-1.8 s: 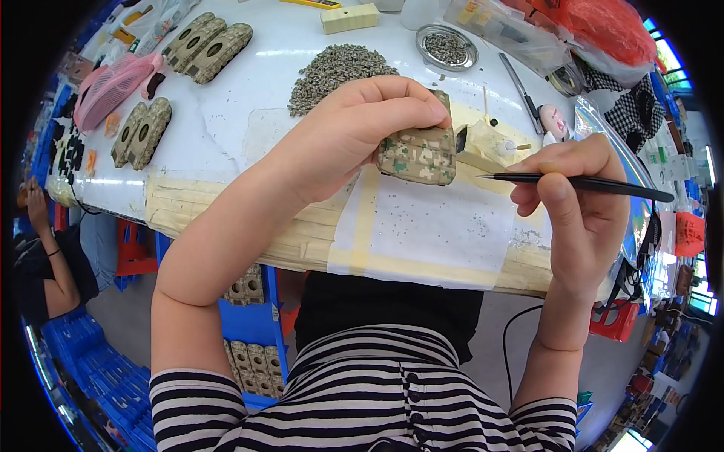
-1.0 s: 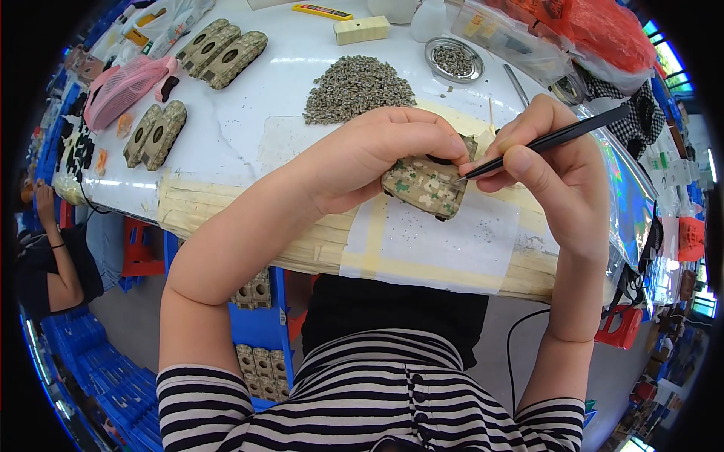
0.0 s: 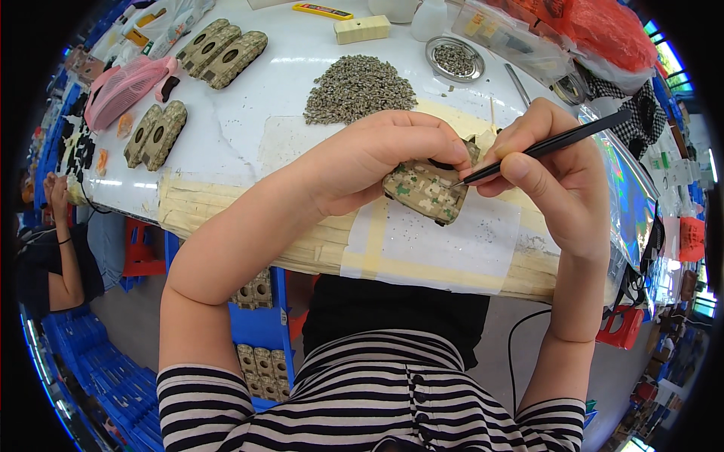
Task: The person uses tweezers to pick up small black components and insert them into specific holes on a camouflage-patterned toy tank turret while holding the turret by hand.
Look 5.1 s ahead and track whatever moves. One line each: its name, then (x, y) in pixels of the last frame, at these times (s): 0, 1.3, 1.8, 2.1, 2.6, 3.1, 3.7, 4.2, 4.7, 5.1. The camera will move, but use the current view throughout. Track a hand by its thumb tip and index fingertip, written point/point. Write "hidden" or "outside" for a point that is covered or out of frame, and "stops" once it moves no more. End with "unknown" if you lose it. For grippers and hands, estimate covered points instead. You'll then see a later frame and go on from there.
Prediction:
camouflage toy tank hull: (431, 181) (432, 179) (432, 180) (431, 180) (431, 180) (431, 180) (433, 178) (292, 71) (245, 118) (250, 109)
black tweezers: (545, 147) (549, 153) (549, 154) (549, 157) (548, 157) (549, 156) (567, 154) (616, 146) (612, 150) (617, 154)
left hand: (463, 146)/(468, 168) (464, 148)/(468, 167) (463, 147)/(467, 166) (462, 147)/(467, 168) (463, 148)/(467, 167) (464, 147)/(467, 167) (464, 142)/(461, 160) (262, 56)/(290, 30) (250, 109)/(257, 70) (211, 116)/(201, 92)
right hand: (509, 157)/(507, 153) (511, 163)/(514, 158) (514, 164)/(511, 158) (508, 164)/(508, 160) (509, 166)/(507, 162) (511, 163)/(509, 160) (555, 151)/(540, 141) (629, 139)/(592, 110) (619, 131)/(584, 111) (624, 137)/(591, 119)

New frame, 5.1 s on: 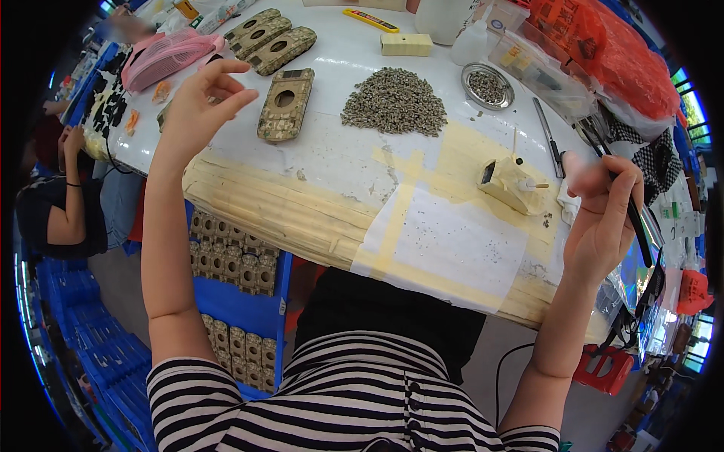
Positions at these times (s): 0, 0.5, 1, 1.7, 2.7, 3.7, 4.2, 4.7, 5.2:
camouflage toy tank hull: (208, 106) (208, 106) (419, 202) (434, 214) (472, 155) (489, 136) (496, 155) (496, 161) (495, 161)
black tweezers: (623, 192) (599, 294) outside outside (539, 438) (568, 218) (602, 234) (582, 220) (583, 219)
wooden-handled glue needle: (540, 186) (540, 186) (540, 186) (540, 186) (540, 186) (541, 185) (566, 191) (545, 189) (544, 188)
left hand: (252, 98)/(245, 75) (213, 125)/(199, 116) (386, 232)/(389, 128) (411, 249)/(436, 165) (439, 102)/(473, 115) (469, 104)/(489, 109) (479, 123)/(496, 125) (485, 131)/(498, 132) (485, 131)/(499, 131)
right hand: (632, 177)/(604, 157) (622, 284)/(556, 253) outside unknown

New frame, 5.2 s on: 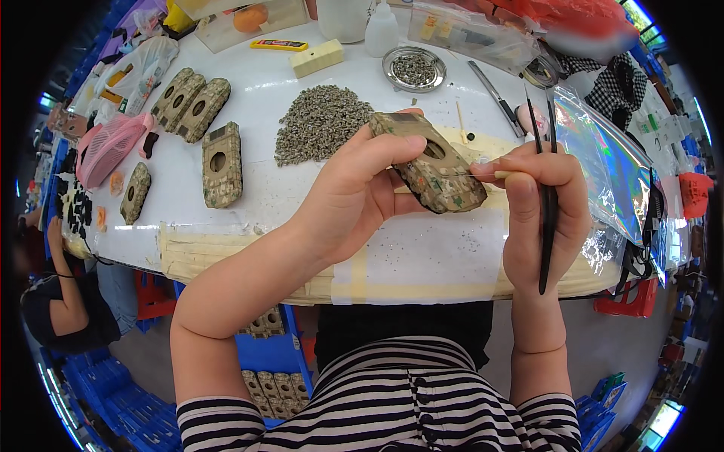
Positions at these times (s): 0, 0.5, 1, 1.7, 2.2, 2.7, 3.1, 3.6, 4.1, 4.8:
camouflage toy tank hull: (430, 162) (412, 137) (411, 134) (413, 134) (408, 136) (410, 137) (410, 137) (409, 138) (409, 137) (420, 153)
black tweezers: (547, 192) (536, 190) (511, 269) (487, 244) (474, 235) (470, 247) (470, 246) (471, 244) (523, 243) (546, 227)
left hand: (411, 131)/(433, 119) (391, 111)/(417, 105) (383, 107)/(416, 106) (384, 108)/(415, 108) (390, 112)/(410, 114) (392, 110)/(409, 116) (392, 111)/(408, 118) (394, 112)/(408, 122) (387, 111)/(416, 107) (417, 137)/(411, 111)
right hand: (509, 174)/(510, 165) (512, 159)/(521, 155) (473, 271)/(484, 234) (448, 242)/(452, 237) (432, 239)/(437, 237) (427, 253)/(433, 249) (427, 256)/(433, 253) (431, 254)/(437, 250) (503, 236)/(504, 229) (496, 196)/(509, 188)

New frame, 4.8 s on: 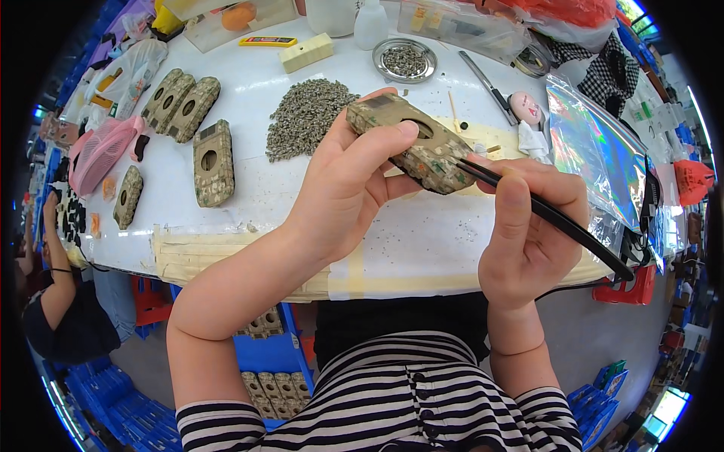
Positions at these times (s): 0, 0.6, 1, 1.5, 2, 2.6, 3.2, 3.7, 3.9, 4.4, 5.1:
camouflage toy tank hull: (414, 141) (414, 142) (413, 141) (414, 141) (414, 141) (414, 141) (405, 130) (414, 142) (418, 146) (420, 147) (407, 138)
black tweezers: (546, 211) (541, 213) (542, 213) (543, 215) (541, 212) (560, 211) (533, 183) (574, 199) (544, 174) (536, 176) (541, 183)
wooden-handled glue needle: (492, 149) (492, 149) (492, 149) (492, 149) (492, 149) (492, 149) (498, 147) (521, 168) (490, 150) (480, 150) (503, 148)
left hand: (411, 125)/(403, 100) (411, 125)/(401, 100) (408, 123)/(403, 97) (410, 125)/(401, 98) (411, 125)/(402, 99) (409, 123)/(401, 96) (376, 102)/(398, 94) (382, 107)/(415, 99) (390, 109)/(418, 104) (390, 109)/(424, 105) (376, 100)/(413, 96)
right hand: (494, 182)/(507, 173) (489, 182)/(505, 175) (489, 183)/(506, 174) (490, 186)/(503, 177) (488, 186)/(499, 178) (547, 196)/(538, 174) (503, 155)/(510, 144) (532, 169)/(536, 155) (504, 147)/(500, 142) (496, 147)/(491, 143) (515, 146)/(523, 144)

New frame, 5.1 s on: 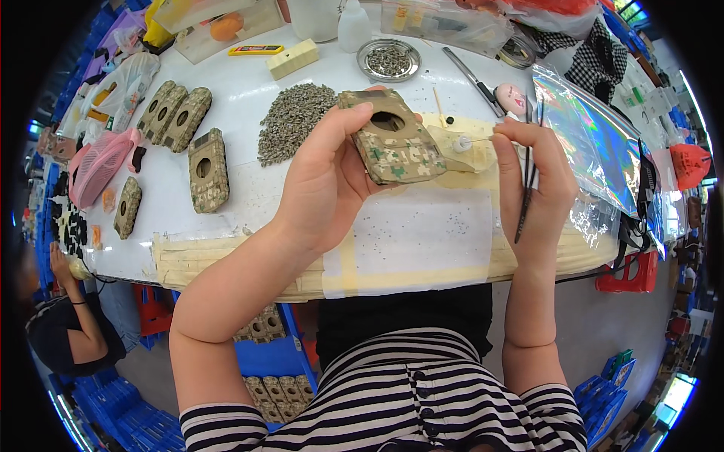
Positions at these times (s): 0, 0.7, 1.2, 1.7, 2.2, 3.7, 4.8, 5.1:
camouflage toy tank hull: (390, 136) (381, 129) (378, 127) (381, 131) (380, 129) (405, 195) stops
black tweezers: (528, 172) (524, 247) (525, 238) (522, 239) (524, 239) (510, 121) (513, 132) (509, 133)
wooden-handled glue needle: (486, 139) (472, 148) (472, 148) (472, 148) (472, 148) hidden hidden hidden
left hand: (357, 101)/(395, 95) (341, 97)/(387, 93) (337, 95)/(387, 93) (342, 95)/(391, 95) (339, 96)/(390, 94) (420, 172)/(423, 179) (413, 168)/(417, 172) (413, 167)/(417, 172)
right hand: (500, 137)/(508, 134) (493, 246)/(499, 227) (493, 234)/(496, 232) (492, 233)/(495, 231) (491, 234)/(496, 233) (497, 106)/(488, 127) (488, 119)/(484, 136) (486, 124)/(483, 138)

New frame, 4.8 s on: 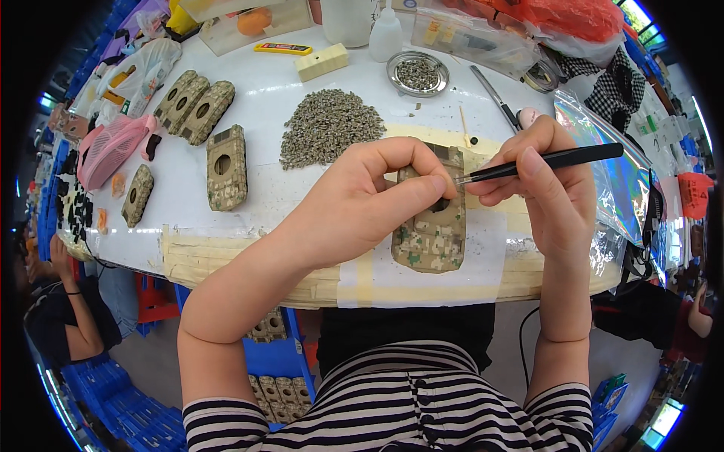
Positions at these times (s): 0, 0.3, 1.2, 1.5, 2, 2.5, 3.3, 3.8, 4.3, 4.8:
camouflage toy tank hull: (430, 208) (429, 209) (429, 198) (428, 194) (428, 196) (427, 189) stops
black tweezers: (541, 163) (537, 163) (540, 168) (540, 167) (535, 167) (535, 178) (534, 166) (529, 169) (526, 161) (530, 160)
left hand: (441, 188)/(443, 191) (442, 187)/(443, 192) (436, 177)/(437, 186) (437, 176)/(439, 180) (437, 181)/(438, 184) (431, 173)/(432, 176) (439, 181)/(440, 178) (434, 188)/(434, 185) (430, 194)/(434, 188) (432, 188)/(434, 179)
right hand: (520, 149)/(512, 163) (517, 154)/(511, 165) (523, 154)/(512, 157) (523, 155)/(510, 155) (514, 159)/(508, 163) (503, 179)/(504, 165) (526, 152)/(511, 158) (517, 155)/(504, 165) (517, 144)/(504, 166) (526, 143)/(509, 160)

